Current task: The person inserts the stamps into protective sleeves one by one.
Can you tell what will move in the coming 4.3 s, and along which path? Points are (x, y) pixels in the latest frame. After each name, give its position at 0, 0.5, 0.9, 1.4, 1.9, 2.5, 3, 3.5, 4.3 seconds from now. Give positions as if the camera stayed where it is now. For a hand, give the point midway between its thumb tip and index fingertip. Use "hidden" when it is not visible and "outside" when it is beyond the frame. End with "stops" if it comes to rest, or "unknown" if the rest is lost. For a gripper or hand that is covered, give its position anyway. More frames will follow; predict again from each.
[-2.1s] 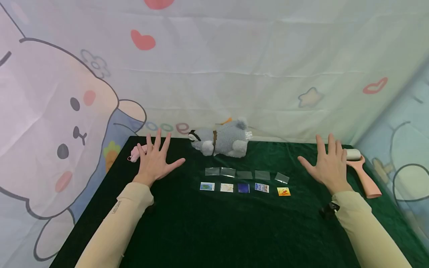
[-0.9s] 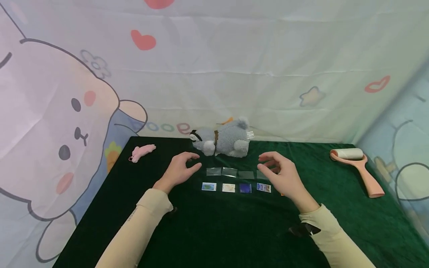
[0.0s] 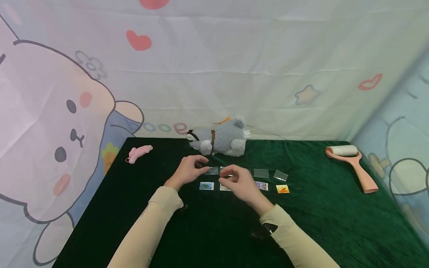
light blue stamp: (206, 186) (206, 186) (206, 186) (206, 186) (207, 185) (210, 182) (224, 173) (234, 166) (237, 162)
clear plastic sleeve: (212, 170) (212, 170) (212, 169) (212, 170) (211, 170) (211, 170) (212, 170) (216, 163) (223, 161)
left hand: (208, 163) (209, 165) (209, 165) (209, 165) (208, 165) (208, 165) (208, 167) (210, 163) (218, 160)
right hand: (218, 173) (210, 176) (207, 178) (206, 180) (206, 181) (210, 176) (223, 167) (233, 162) (236, 160)

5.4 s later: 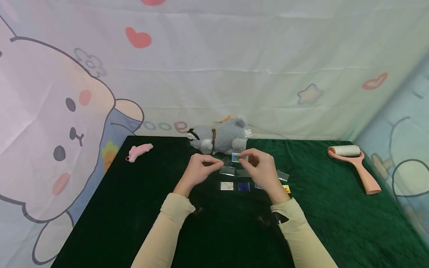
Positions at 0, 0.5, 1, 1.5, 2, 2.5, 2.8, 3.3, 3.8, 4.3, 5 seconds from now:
light blue stamp: (238, 158) (237, 159) (236, 160) (236, 162) (236, 162) (236, 162) (236, 162) (236, 162) (234, 165) stops

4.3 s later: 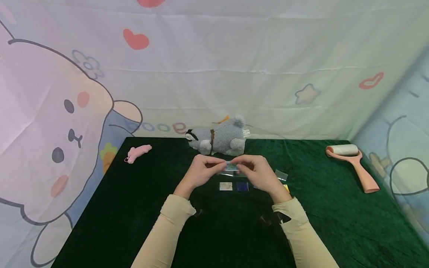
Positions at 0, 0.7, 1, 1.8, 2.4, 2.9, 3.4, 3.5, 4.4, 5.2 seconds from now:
light blue stamp: (231, 167) (231, 167) (231, 168) (229, 170) (230, 171) (230, 172) (217, 166) (214, 166) (205, 177) (204, 177)
clear plastic sleeve: (229, 167) (228, 167) (229, 168) (229, 170) (230, 171) (230, 172) (217, 166) (214, 166) (205, 177) (204, 177)
left hand: (224, 162) (226, 166) (225, 165) (228, 168) (230, 167) (227, 167) (214, 163) (211, 163) (202, 173) (201, 168)

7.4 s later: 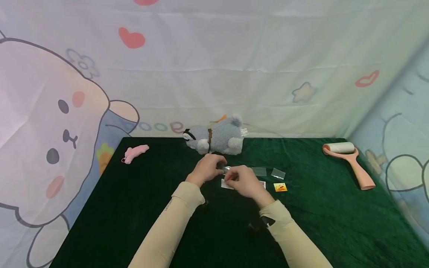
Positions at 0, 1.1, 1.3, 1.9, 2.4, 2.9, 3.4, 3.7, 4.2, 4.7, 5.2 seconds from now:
white stamp: (227, 184) (237, 163) (237, 162) (238, 159) (237, 158) (234, 159) (234, 159) (234, 160) (232, 163) (232, 167) (232, 167)
right hand: (224, 178) (236, 159) (235, 158) (236, 157) (235, 156) (234, 158) (234, 158) (234, 158) (232, 161) stops

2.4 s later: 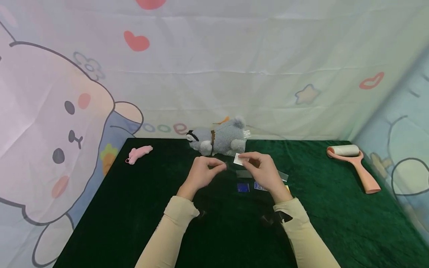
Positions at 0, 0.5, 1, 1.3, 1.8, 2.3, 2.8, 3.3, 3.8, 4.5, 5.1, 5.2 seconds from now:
white stamp: (240, 159) (237, 160) (236, 161) (236, 161) (235, 164) (235, 168) (235, 168) (235, 169) (234, 172) (230, 174) (233, 169) (233, 169)
right hand: (238, 158) (237, 159) (236, 159) (236, 160) (235, 162) (235, 165) (235, 165) (235, 166) (234, 168) (230, 171) (234, 166) (233, 166)

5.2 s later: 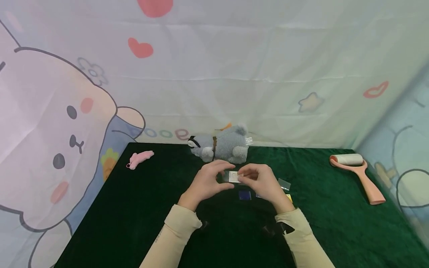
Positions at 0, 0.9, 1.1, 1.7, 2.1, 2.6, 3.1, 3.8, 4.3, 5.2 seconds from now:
white stamp: (235, 176) (232, 178) (232, 178) (232, 178) (234, 179) (228, 174) (227, 177) (223, 184) stops
clear plastic sleeve: (231, 176) (232, 178) (232, 178) (232, 178) (234, 179) (228, 174) (227, 177) (223, 184) stops
left hand: (232, 174) (231, 176) (231, 176) (233, 176) (233, 174) (225, 169) (223, 172) (219, 178) (217, 178) (217, 170)

